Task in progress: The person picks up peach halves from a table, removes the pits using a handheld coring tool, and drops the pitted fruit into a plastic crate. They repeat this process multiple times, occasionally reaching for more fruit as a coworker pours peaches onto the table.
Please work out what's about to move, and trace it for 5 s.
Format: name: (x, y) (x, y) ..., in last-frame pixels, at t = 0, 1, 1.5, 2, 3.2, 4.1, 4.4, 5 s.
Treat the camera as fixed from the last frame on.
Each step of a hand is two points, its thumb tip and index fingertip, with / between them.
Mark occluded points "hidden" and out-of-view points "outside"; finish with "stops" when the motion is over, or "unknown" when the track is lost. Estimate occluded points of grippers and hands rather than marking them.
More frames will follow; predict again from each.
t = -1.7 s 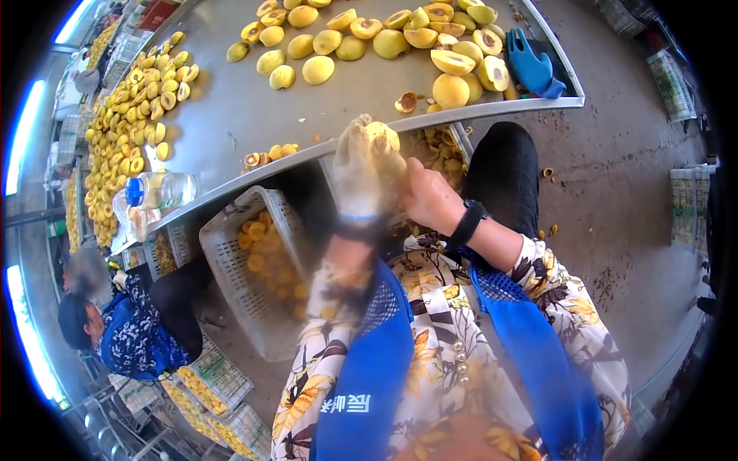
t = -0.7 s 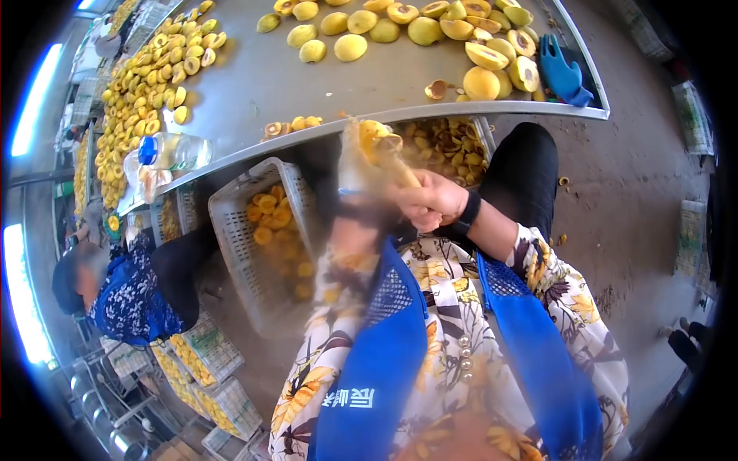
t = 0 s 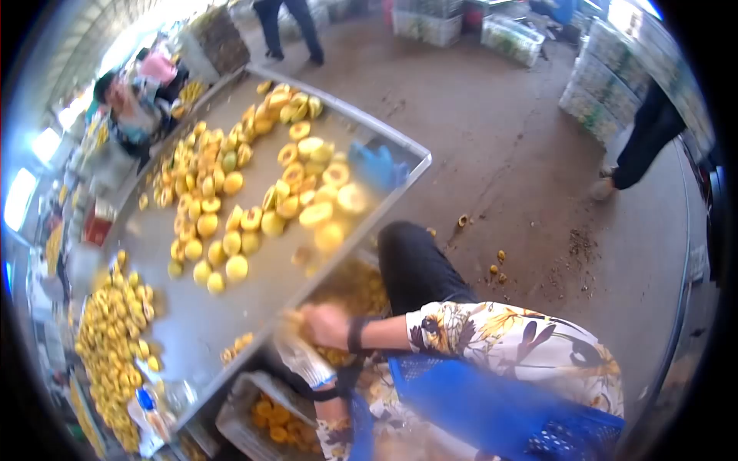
wooden-handled coring tool: hidden (338, 297) (319, 275) (346, 195) hidden hidden hidden hidden
left hand: (288, 331)/(286, 321) (218, 313)/(213, 308) (277, 278)/(266, 275) (304, 280)/(296, 291) (299, 298)/(290, 298) (282, 283)/(274, 277) (303, 283)/(292, 279) (315, 293)/(303, 290)
right hand: (304, 326)/(311, 324) (350, 302)/(350, 297) (326, 281)/(319, 274) (349, 207)/(334, 183) (332, 255)/(339, 251) (342, 257)/(335, 252) (334, 263)/(328, 258) (336, 261)/(338, 254)

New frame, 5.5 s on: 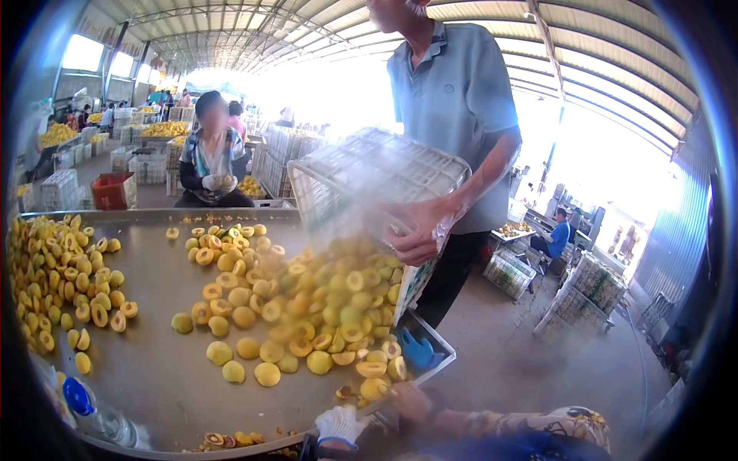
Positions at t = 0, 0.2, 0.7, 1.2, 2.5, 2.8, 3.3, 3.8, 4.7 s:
wooden-handled coring tool: hidden hidden (397, 395) (394, 397) (393, 399) (392, 400) (392, 400) (414, 390) (584, 384)
pile of peach halves: (329, 305) (329, 305) (329, 305) (329, 305) (318, 325) (343, 319) (345, 364) (350, 356) (374, 377)
left hand: (369, 420)/(350, 416) (370, 419)/(350, 416) (360, 421)/(343, 416) (358, 418)/(340, 408) (300, 361)/(283, 355) (375, 299)/(367, 286) (346, 340)/(332, 341) (373, 329)/(364, 322) (330, 319)/(328, 323)
right hand: (392, 403)/(393, 399) (391, 402)/(394, 398) (397, 402)/(393, 386) (391, 397)/(392, 386) (400, 396)/(395, 386) (398, 399)/(394, 387) (399, 400)/(397, 386) (418, 390)/(414, 377) (577, 385)/(584, 383)

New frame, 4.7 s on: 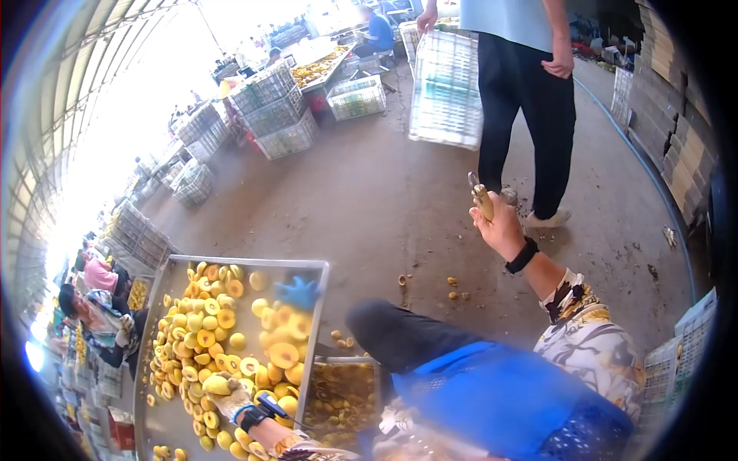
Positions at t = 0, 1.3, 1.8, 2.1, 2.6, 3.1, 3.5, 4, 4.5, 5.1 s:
wooden-handled coring tool: (482, 201) (454, 253) (381, 301) (338, 326) (339, 366) (355, 340) (343, 364) (328, 391) (334, 402) (330, 407)
yellow peach half: (217, 386) (315, 356) (350, 320) (328, 350) (313, 371) (326, 345) (320, 344) (306, 396) (317, 400) (308, 401)
left hand: (203, 382)/(212, 375) (290, 355)/(306, 343) (325, 329)/(337, 317) (326, 353)/(316, 345) (294, 376)/(300, 365) (306, 349)/(318, 336) (302, 346)/(314, 337) (286, 405)/(292, 393) (305, 397)/(305, 394) (291, 403)/(296, 399)
right hand: (472, 212)/(481, 199) (450, 261)/(449, 245) (360, 312)/(360, 307) (333, 340)/(334, 331) (348, 374)/(345, 363) (361, 351)/(367, 340) (356, 356)/(360, 347) (338, 398)/(340, 388) (354, 406)/(349, 397) (342, 416)/(342, 407)

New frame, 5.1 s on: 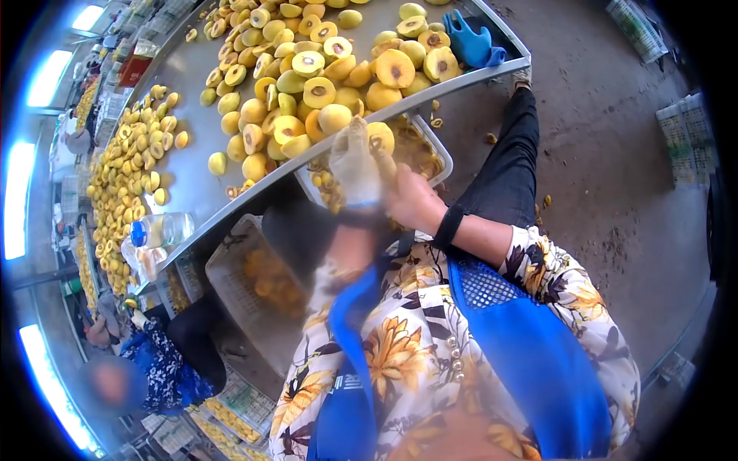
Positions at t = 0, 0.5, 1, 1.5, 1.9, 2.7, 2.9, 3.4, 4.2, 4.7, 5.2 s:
wooden-handled coring tool: (386, 168) (381, 176) (375, 182) (373, 188) (369, 190) (359, 169) (360, 168) (379, 158) (333, 107) (326, 123) (321, 149)
yellow peach half: (378, 139) (376, 146) (372, 155) (371, 160) (368, 161) (255, 212) (230, 256) hidden hidden hidden hidden
yellow peach half: hidden hidden hidden hidden hidden hidden hidden hidden (304, 133) (320, 163) (295, 152)
left hand: (357, 123)/(367, 124) (355, 127)/(365, 131) (347, 133)/(359, 136) (351, 137)/(365, 138) (345, 140)/(360, 140) (229, 225)/(248, 201) (224, 259)/(218, 251) (324, 141)/(299, 141) (312, 155)/(268, 116) (280, 129)/(317, 132) (255, 153)/(284, 132)
right hand: (386, 191)/(396, 181) (378, 200)/(380, 196) (373, 208)/(373, 206) (372, 215)/(371, 213) (371, 216)/(366, 215) (362, 189)/(371, 185) (361, 190)/(368, 182) (383, 185)/(392, 175) (322, 131)/(320, 122) (322, 149)/(331, 125) (318, 167)/(327, 151)

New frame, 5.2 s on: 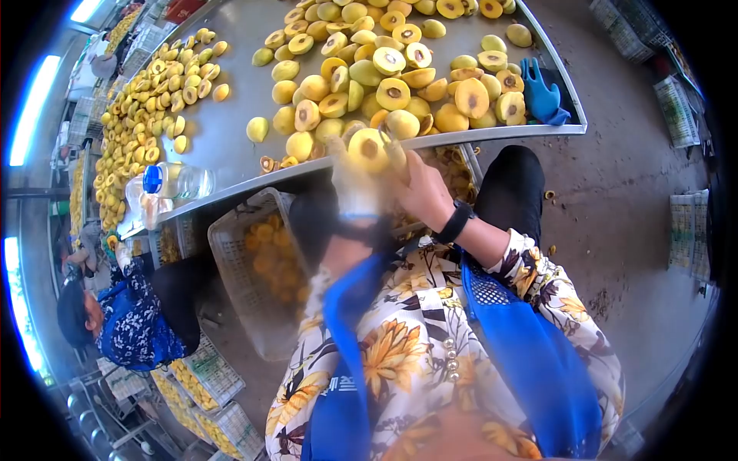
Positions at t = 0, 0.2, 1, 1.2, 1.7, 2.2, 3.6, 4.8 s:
wooden-handled coring tool: (395, 156) (394, 164) (383, 189) (386, 191) (389, 188) (400, 195) (383, 167) (400, 192)
yellow peach half: (369, 150) (372, 149) (376, 163) (382, 162) (278, 193) hidden hidden hidden
yellow peach half: (300, 145) (300, 145) (300, 145) (300, 145) (300, 145) (303, 139) (366, 144) (258, 215)
left hand: (329, 137)/(362, 126) (330, 139)/(361, 130) (355, 141)/(367, 141) (364, 140)/(375, 143) (259, 175)/(277, 172) (315, 149)/(295, 133) (332, 125)/(362, 123) (243, 178)/(233, 181)
right hand: (388, 173)/(399, 159) (393, 185)/(406, 175) (384, 215)/(379, 206) (385, 220)/(381, 215) (389, 216)/(388, 213) (401, 211)/(409, 199) (387, 191)/(391, 179) (393, 216)/(396, 217)

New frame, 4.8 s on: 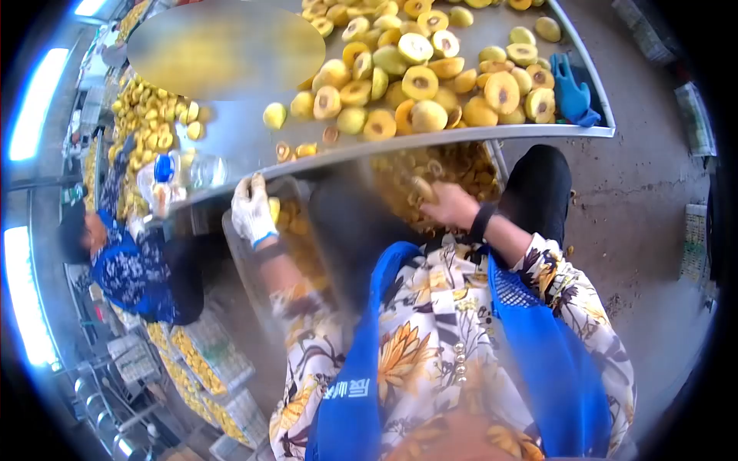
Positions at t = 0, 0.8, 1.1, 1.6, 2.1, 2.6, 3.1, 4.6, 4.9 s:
wooden-handled coring tool: (424, 190) (452, 127) (474, 132) (460, 136) (454, 135) (450, 137) (442, 148) (421, 166) (421, 169)
yellow peach half: hidden (431, 146) (453, 120) (443, 134) (442, 127) (443, 126) (437, 125) (398, 144) (406, 143)
left hand: (258, 170)/(247, 172) (435, 173)/(434, 106) (434, 117)/(437, 101) (428, 120)/(439, 127) (445, 142)/(449, 138) (447, 143)/(452, 153) (434, 149)/(453, 142) (386, 140)/(382, 130) (391, 140)/(387, 130)
right hand: (416, 216)/(419, 215) (447, 132)/(436, 139) (455, 143)/(458, 133) (451, 154)/(454, 136) (456, 168)/(465, 162) (461, 166)/(464, 158) (453, 169)/(460, 165) (430, 188)/(439, 174) (431, 196)/(438, 178)

